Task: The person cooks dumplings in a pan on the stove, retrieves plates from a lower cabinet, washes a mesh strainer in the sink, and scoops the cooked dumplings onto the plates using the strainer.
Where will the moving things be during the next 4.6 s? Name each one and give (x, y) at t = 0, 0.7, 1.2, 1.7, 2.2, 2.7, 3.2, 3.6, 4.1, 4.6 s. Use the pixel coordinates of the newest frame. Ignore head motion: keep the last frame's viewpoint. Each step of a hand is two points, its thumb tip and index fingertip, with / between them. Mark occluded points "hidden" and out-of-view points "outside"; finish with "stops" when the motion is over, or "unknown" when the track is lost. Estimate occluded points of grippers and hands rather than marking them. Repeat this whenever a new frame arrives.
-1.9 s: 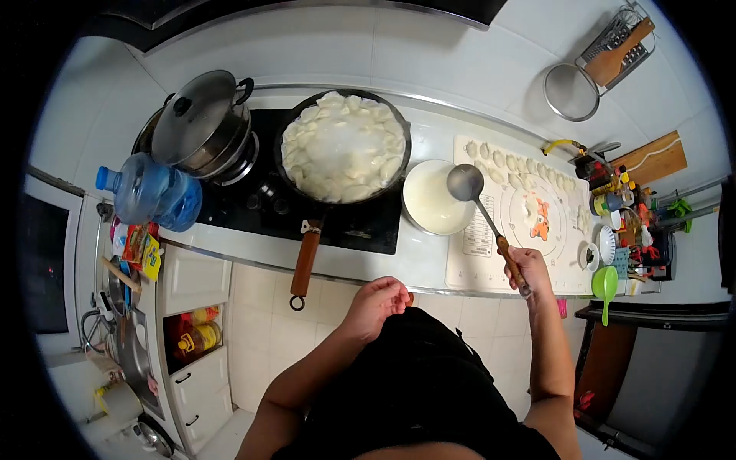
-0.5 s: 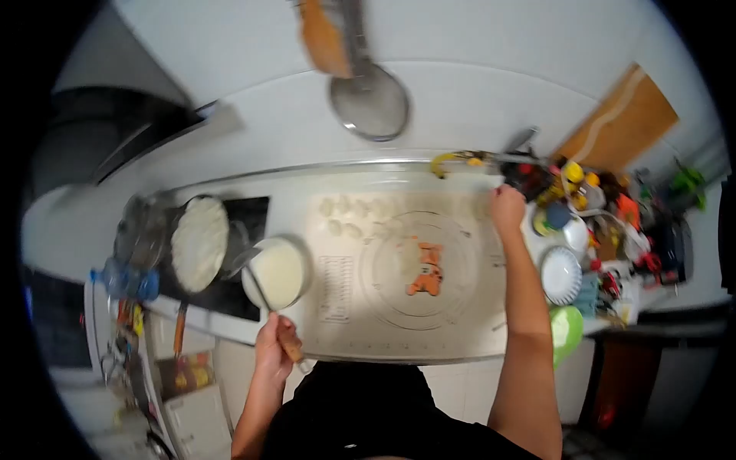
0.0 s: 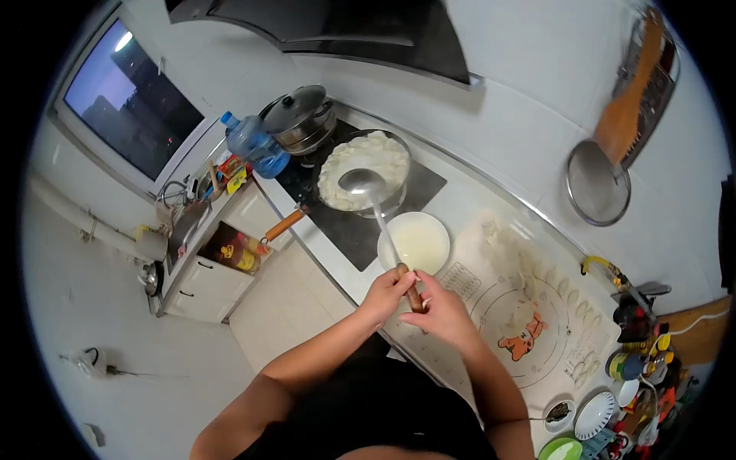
steel ladle with wooden handle: (386, 235) (311, 134) (203, 114) (200, 133) (186, 117) (329, 191) (356, 242) (359, 250) (360, 248) (356, 238)
large blue water jug: (256, 147) (256, 147) (255, 145) (249, 165) (247, 195) (260, 186) (272, 186) (271, 183) (269, 180) (264, 178)
blue jug cap: (228, 118) (228, 118) (225, 121) (220, 135) (218, 121) (306, 240) (317, 283) (321, 287) (321, 286) (317, 281)
left hand: (411, 273)/(415, 284) (251, 177)/(249, 174) (256, 158)/(256, 155) (247, 186)/(246, 179) (217, 198)/(223, 195) (226, 188)/(236, 177) (241, 181)/(246, 178) (243, 178)/(245, 174) stops
right hand: (415, 303)/(420, 279) (308, 188)/(310, 175) (218, 120)/(220, 110) (208, 140)/(216, 130) (205, 129)/(210, 118) (291, 223)/(314, 230) (311, 272)/(327, 276) (316, 278)/(328, 280) (318, 277)/(329, 279) (314, 272)/(324, 273)

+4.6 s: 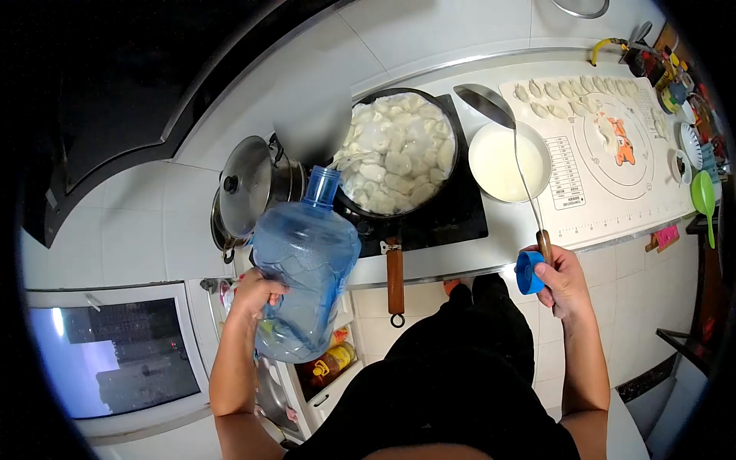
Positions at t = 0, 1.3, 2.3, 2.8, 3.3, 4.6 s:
steel ladle with wooden handle: (523, 184) (202, 306) (190, 294) (208, 212) (402, 153) (434, 144)
large blue water jug: (304, 270) (253, 320) (222, 276) (233, 265) (236, 261) (239, 260)
blue jug cap: (529, 273) (229, 287) (206, 267) (189, 268) stops
left hand: (285, 289)/(279, 288) (304, 331)/(293, 320) (267, 271)/(260, 272) (262, 271)/(251, 271) (259, 270)/(251, 267) (344, 312)/(341, 305)
right hand: (534, 263)/(527, 256) (224, 297)/(217, 284) (202, 276)/(197, 275) (235, 237)/(230, 217) (423, 239)/(429, 223) (473, 174)/(470, 165)

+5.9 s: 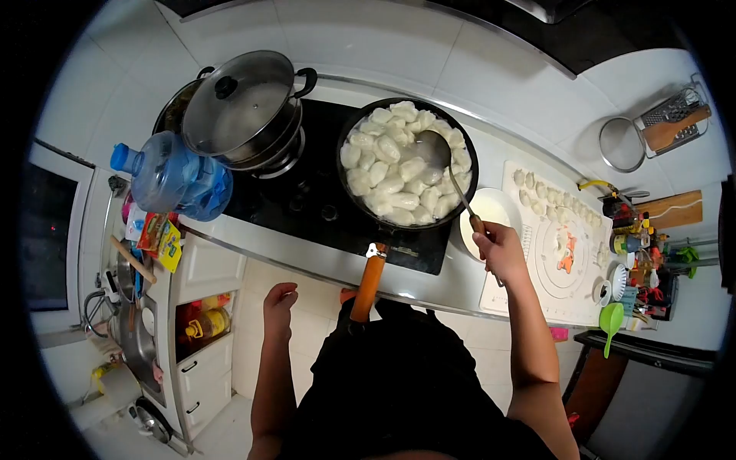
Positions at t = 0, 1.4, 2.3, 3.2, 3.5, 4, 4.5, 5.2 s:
steel ladle with wooden handle: (458, 193) (474, 158) (486, 178) (492, 180) (490, 169) (455, 215) (472, 187) (421, 200)
left hand: (295, 295)/(294, 286) (307, 302)/(306, 294) (299, 307)/(298, 300) (309, 317)/(308, 310) (312, 313)/(312, 307) (307, 305)/(306, 298) (303, 304)/(301, 297) (294, 305)/(293, 299)
right hand: (476, 235)/(474, 234) (503, 173)/(494, 185) (516, 244)/(520, 225) (523, 205)/(522, 210) (522, 213)/(522, 198) (489, 244)/(485, 249) (494, 233)/(499, 221) (455, 228)/(451, 233)

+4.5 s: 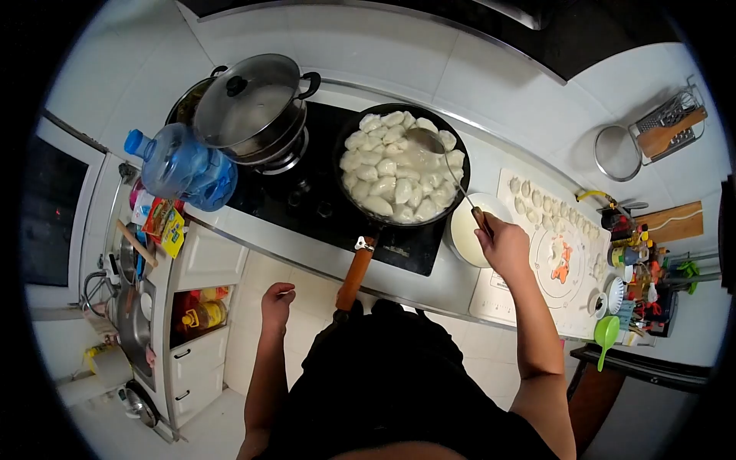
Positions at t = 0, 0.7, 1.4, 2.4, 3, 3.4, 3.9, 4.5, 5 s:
steel ladle with wooden handle: (458, 186) (409, 198) (449, 197) (475, 187) (473, 213) (469, 185) (461, 247) (524, 272) (514, 260)
left hand: (293, 293)/(292, 287) (285, 294)/(285, 288) (286, 286)/(286, 280) (293, 280)/(294, 274) (292, 280)/(292, 274) (291, 282)/(292, 277) (310, 307)/(312, 305) (476, 270)/(458, 255) (476, 245)/(461, 228)
right hand: (477, 232)/(484, 221) (438, 225)/(436, 230) (475, 254)/(478, 240) (497, 239)/(502, 220) (502, 254)/(500, 249) (492, 242)/(498, 227) (455, 312)/(459, 315) (527, 316)/(527, 318) (524, 296)/(527, 297)

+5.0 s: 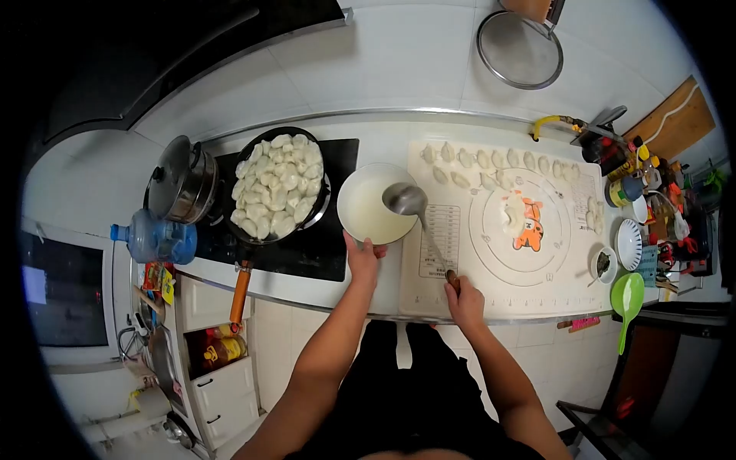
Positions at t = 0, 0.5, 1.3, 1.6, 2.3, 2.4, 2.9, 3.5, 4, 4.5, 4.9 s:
steel ladle with wooden handle: (431, 243) (418, 204) (429, 184) (430, 185) (439, 191) stops
large white bowl with floral pattern: (378, 204) (382, 157) (385, 138) stops
white cabinet door with black handle: hidden hidden hidden hidden (427, 310) (416, 303) (382, 342) (350, 350) (338, 331) stops
left hand: (368, 240)/(349, 226) (372, 188)/(352, 180) (372, 163)/(354, 155) (378, 177)/(372, 173) (447, 329)/(443, 306) (448, 319)/(442, 299) (402, 387)/(407, 370) (345, 397)/(344, 384) (409, 370)/(409, 365) (377, 261)/(383, 262) (370, 258)/(380, 258)
right hand: (448, 285)/(456, 286) (438, 239)/(449, 238) (449, 215)/(458, 212) (460, 228)/(469, 225) (447, 370)/(452, 363) (448, 383)/(452, 376) (446, 391)/(447, 386) (396, 395)/(396, 388) (427, 353)/(426, 351) (416, 295)/(414, 295) (409, 261)/(406, 259)

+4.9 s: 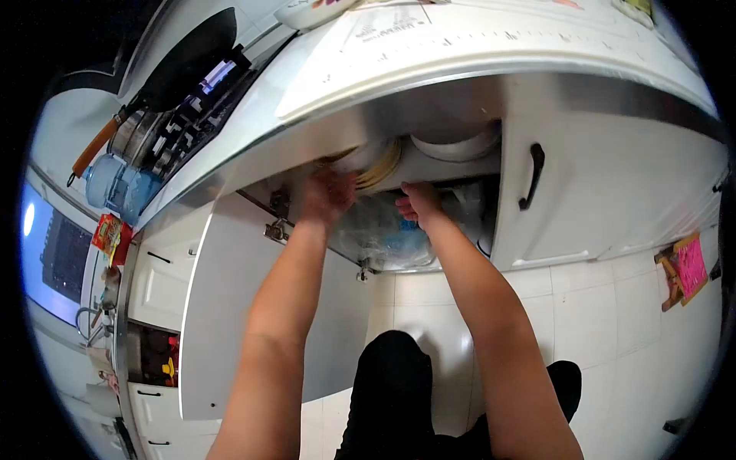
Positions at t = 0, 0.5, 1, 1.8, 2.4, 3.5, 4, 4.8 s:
white cabinet door with black handle: (259, 310) (259, 310) (259, 310) (259, 310) (259, 310) (284, 335) (353, 291) (415, 284)
white plates with bear picture: hidden hidden (369, 173) (408, 232) (443, 277) hidden (612, 20) (600, 6)
stack of yellow-rimmed dishes: (366, 161) (363, 179) (355, 188) (353, 161) (369, 162) hidden hidden hidden
left hand: (317, 162)/(337, 165) (315, 144)/(334, 152) (323, 150)/(340, 153) (333, 158)/(349, 163) (364, 165)/(371, 161) (211, 407)/(208, 397) (431, 378)/(410, 381) outside
right hand: (401, 183)/(400, 188) (382, 148)/(379, 160) (380, 164)/(383, 170) (436, 268)/(441, 242) (474, 323)/(481, 285) unknown

